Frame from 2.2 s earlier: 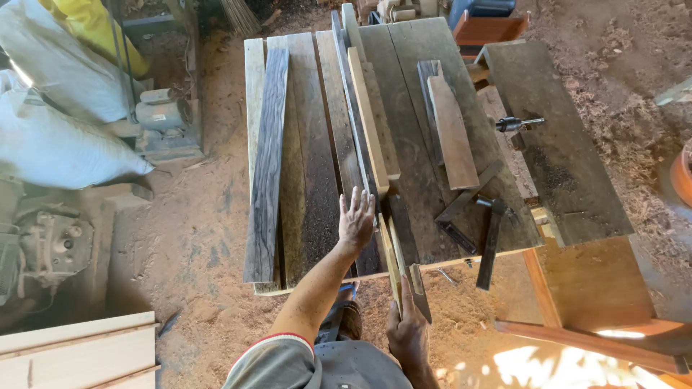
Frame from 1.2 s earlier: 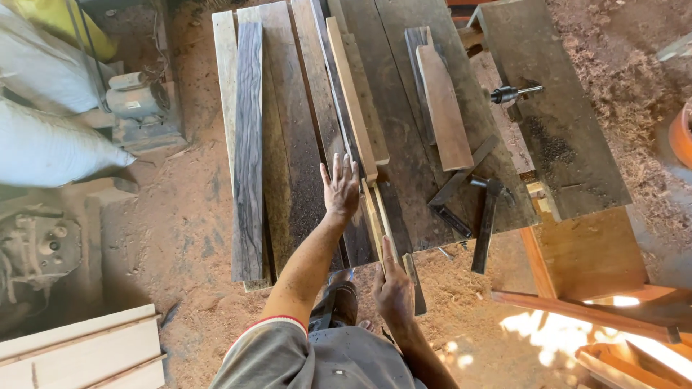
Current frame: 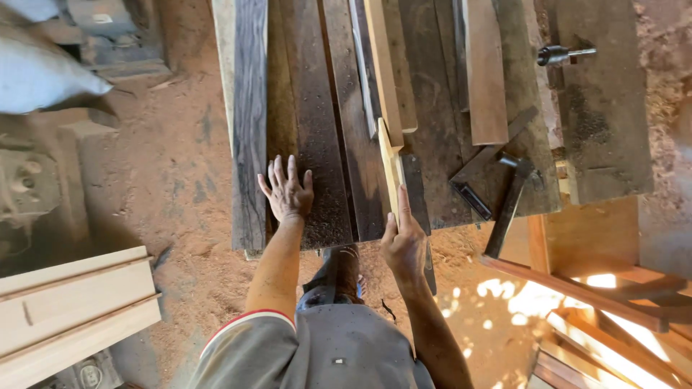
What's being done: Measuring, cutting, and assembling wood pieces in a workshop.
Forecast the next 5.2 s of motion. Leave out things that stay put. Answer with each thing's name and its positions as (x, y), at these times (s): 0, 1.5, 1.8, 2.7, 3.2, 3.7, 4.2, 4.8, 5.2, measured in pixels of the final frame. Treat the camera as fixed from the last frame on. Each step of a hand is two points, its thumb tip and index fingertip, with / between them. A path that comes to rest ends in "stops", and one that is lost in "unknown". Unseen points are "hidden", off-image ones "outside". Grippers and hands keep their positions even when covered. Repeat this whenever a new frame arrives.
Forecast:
dark wooden plank: (363, 63) (371, 46) (368, 37) (368, 30) (370, 13) outside outside outside (317, 107)
light wooden push stick: (390, 171) (398, 59) (398, 57) (393, 9) outside outside (448, 60) (443, 155) (429, 199)
left hand: (309, 171)/(290, 156) (372, 8)/(363, 10) (368, 4)/(359, 8) (369, 1)/(358, 6) (371, 5)/(361, 13) outside/(364, 6) outside (284, 46)/(319, 53) (284, 165)/(323, 161)
right hand: (390, 214)/(406, 185) (381, 167)/(394, 141) (378, 165)/(391, 138) (375, 132)/(388, 103) (376, 103)/(385, 80) (377, 71)/(392, 40) (445, 166)/(458, 146) (440, 210)/(445, 206) (454, 185)/(477, 197)

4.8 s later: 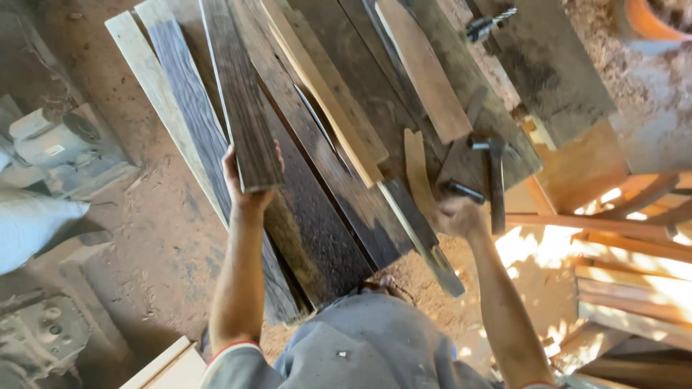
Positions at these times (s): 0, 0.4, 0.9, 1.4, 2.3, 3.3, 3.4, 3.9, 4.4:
dark wooden plank: (240, 92) (288, 189) (285, 206) (281, 183) (269, 187) (281, 225) (290, 235) (325, 262) (463, 317)
light wooden push stick: (418, 178) (426, 225) stops
steel try square with black handle: (454, 157) (454, 157) (493, 211) (317, 264) (284, 265) (429, 188) (432, 200) (450, 252) (450, 252)
left hand: (232, 146)/(266, 133) (282, 255)/(314, 230) (282, 260)/(317, 223) (278, 240)/(313, 203) (252, 220)/(287, 203) (300, 323)/(282, 289) (314, 328)/(283, 289) (369, 362)/(331, 315) (413, 279)/(394, 254)
right hand: (434, 213)/(436, 207) (435, 182)/(460, 183) (487, 268)/(488, 243) (368, 228)/(332, 232) (363, 215)/(314, 221) (435, 207)/(437, 182) (427, 215)/(437, 185) (367, 300)/(360, 285) (509, 378)/(534, 365)

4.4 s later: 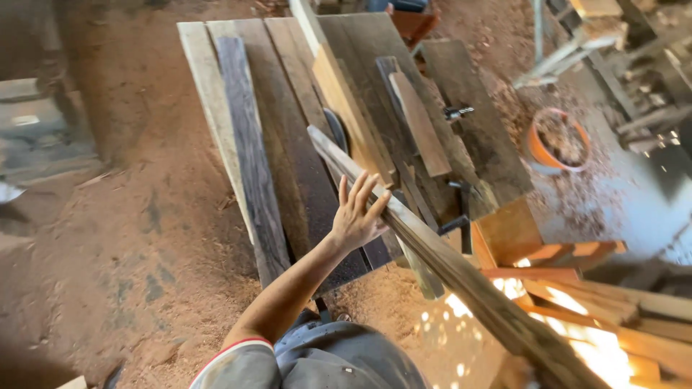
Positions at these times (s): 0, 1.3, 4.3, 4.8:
dark wooden plank: (438, 254) (383, 277) (375, 255) (374, 248)
left hand: (398, 226)/(389, 188) (411, 285)/(402, 283) (357, 210)/(339, 202) (369, 235)/(353, 223)
right hand: (477, 316)/(495, 298) outside unknown

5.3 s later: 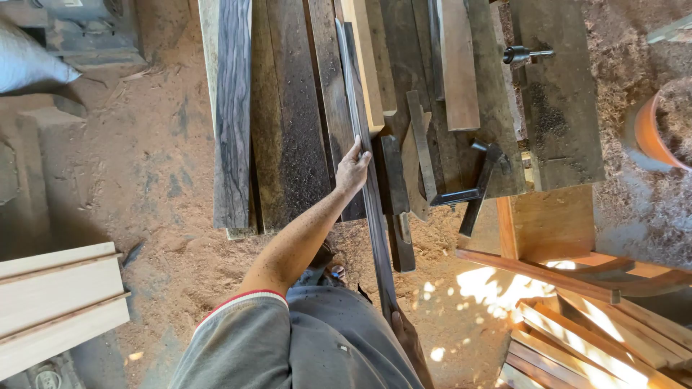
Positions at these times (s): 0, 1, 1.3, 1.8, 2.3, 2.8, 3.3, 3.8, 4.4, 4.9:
dark wooden plank: (369, 178) (370, 172) (366, 172) (354, 142) (355, 142) (342, 131) (336, 119) (341, 119) (340, 105) (337, 93)
left hand: (369, 153)/(357, 135) (366, 132)/(355, 113) (364, 131)/(353, 113) (356, 153)/(348, 137) (357, 146)/(346, 130) (350, 139)/(339, 125) (348, 134)/(335, 119) (359, 173)/(348, 157) (355, 151)/(345, 136) (353, 137)/(342, 123)
right hand: (393, 362)/(385, 352) (401, 303)/(399, 292) (390, 346)/(385, 353) (377, 324)/(369, 331) (382, 315)/(375, 322) (383, 303)/(376, 312) (383, 288)/(376, 296) (381, 272)/(374, 280) (378, 252)/(370, 261) (374, 236)/(367, 247)

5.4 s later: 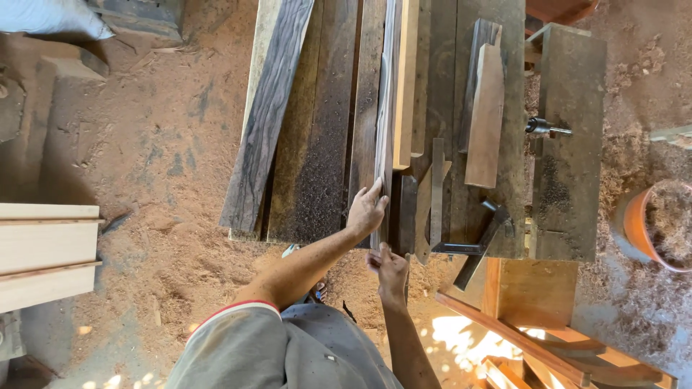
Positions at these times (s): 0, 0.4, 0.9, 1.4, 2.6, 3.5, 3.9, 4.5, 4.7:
dark wooden plank: (385, 113) (388, 107) (383, 103) (384, 96) (393, 89) (392, 96) (391, 92) (389, 85) (388, 81)
light wooden push stick: (424, 207) (424, 207) (424, 207) (424, 207) (424, 207) (442, 203) (420, 217) (398, 193) (395, 191)
left hand: (387, 197)/(381, 176) (388, 183)/(381, 164) (387, 172)/(381, 156) (389, 160)/(382, 142) (387, 174)/(387, 142) (377, 174)/(384, 145) (378, 166)/(387, 137) (374, 153)/(387, 133) (375, 152)/(386, 131)
right hand: (384, 245)/(374, 251) (384, 234)/(375, 238) (383, 225)/(375, 228) (385, 211)/(377, 215) (409, 200)/(407, 196) (427, 247)/(446, 225) (418, 270)/(438, 252) (395, 235)/(415, 210) (393, 233)/(413, 209)

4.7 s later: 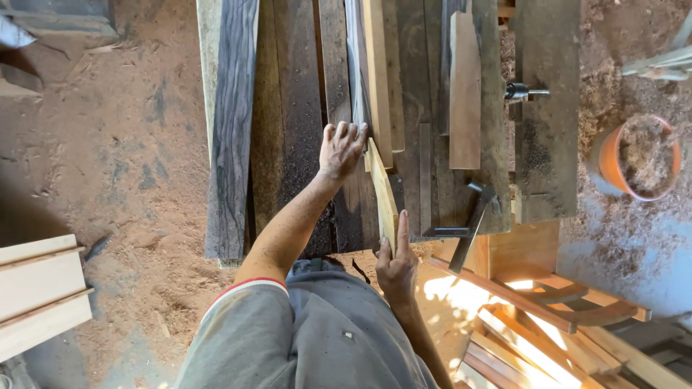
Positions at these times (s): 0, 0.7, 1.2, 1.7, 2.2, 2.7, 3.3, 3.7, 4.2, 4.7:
dark wooden plank: (357, 65) (356, 59) (360, 43) (360, 22) (361, 46) (362, 34) outside outside outside (300, 59)
light wooden push stick: (383, 194) (380, 177) (376, 156) (369, 131) (372, 121) (372, 109) (370, 58) (375, 38) (422, 97) (430, 166)
left hand: (355, 145)/(363, 121) (353, 131)/(361, 113) (327, 29)/(324, 28) outside (365, 8)/(343, 17) outside/(352, 6) outside/(360, 0) outside outside (289, 162)/(267, 133)
right hand: (386, 239)/(404, 210) (382, 221)/(399, 195) (377, 200)/(396, 172) (369, 177)/(387, 150) (370, 166)/(388, 140) (370, 155)/(389, 128) (370, 93)/(387, 62) (375, 70)/(395, 36) (407, 140)/(430, 119) (426, 209)/(438, 185)

